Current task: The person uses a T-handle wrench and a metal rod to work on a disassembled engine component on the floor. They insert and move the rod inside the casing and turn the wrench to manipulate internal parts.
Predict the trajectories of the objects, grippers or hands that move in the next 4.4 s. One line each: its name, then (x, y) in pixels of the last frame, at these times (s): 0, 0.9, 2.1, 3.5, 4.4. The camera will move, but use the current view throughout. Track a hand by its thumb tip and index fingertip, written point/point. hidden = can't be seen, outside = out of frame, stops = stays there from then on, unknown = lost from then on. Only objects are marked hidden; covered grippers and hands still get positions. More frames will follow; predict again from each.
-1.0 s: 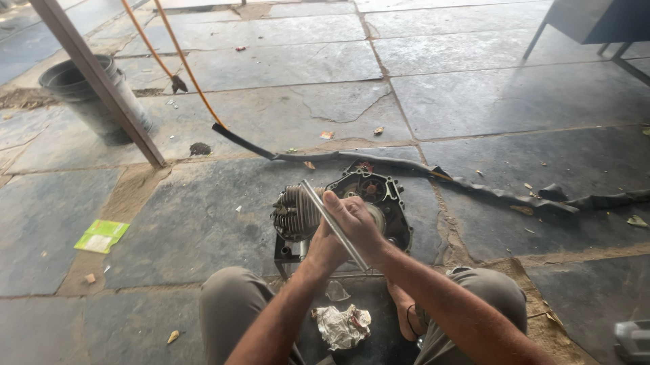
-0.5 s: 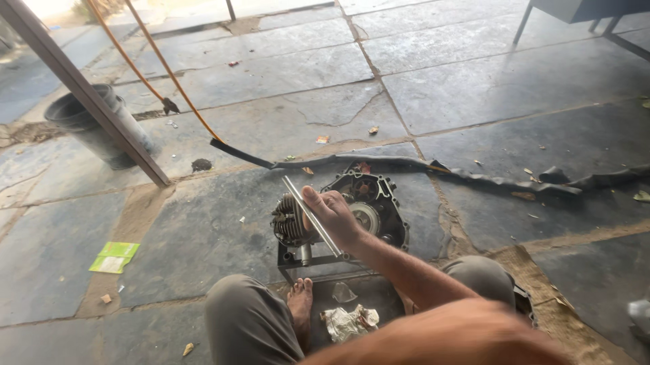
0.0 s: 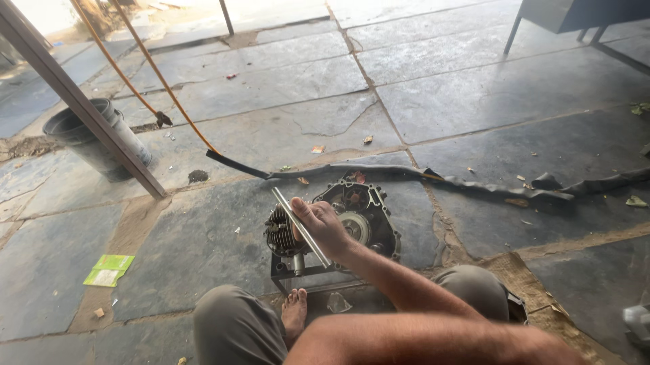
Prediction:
metal T-handle wrench: (302, 227) (326, 196) (290, 250) (323, 181) (325, 201)
left hand: (378, 301)/(360, 292) (394, 334)/(385, 307) (328, 244)/(329, 244) (343, 210)/(341, 210) (347, 218)/(344, 220)
right hand: (298, 199)/(299, 236) (326, 174)/(318, 212) (299, 261)/(284, 244) (310, 199)/(318, 188) (328, 216)/(320, 197)

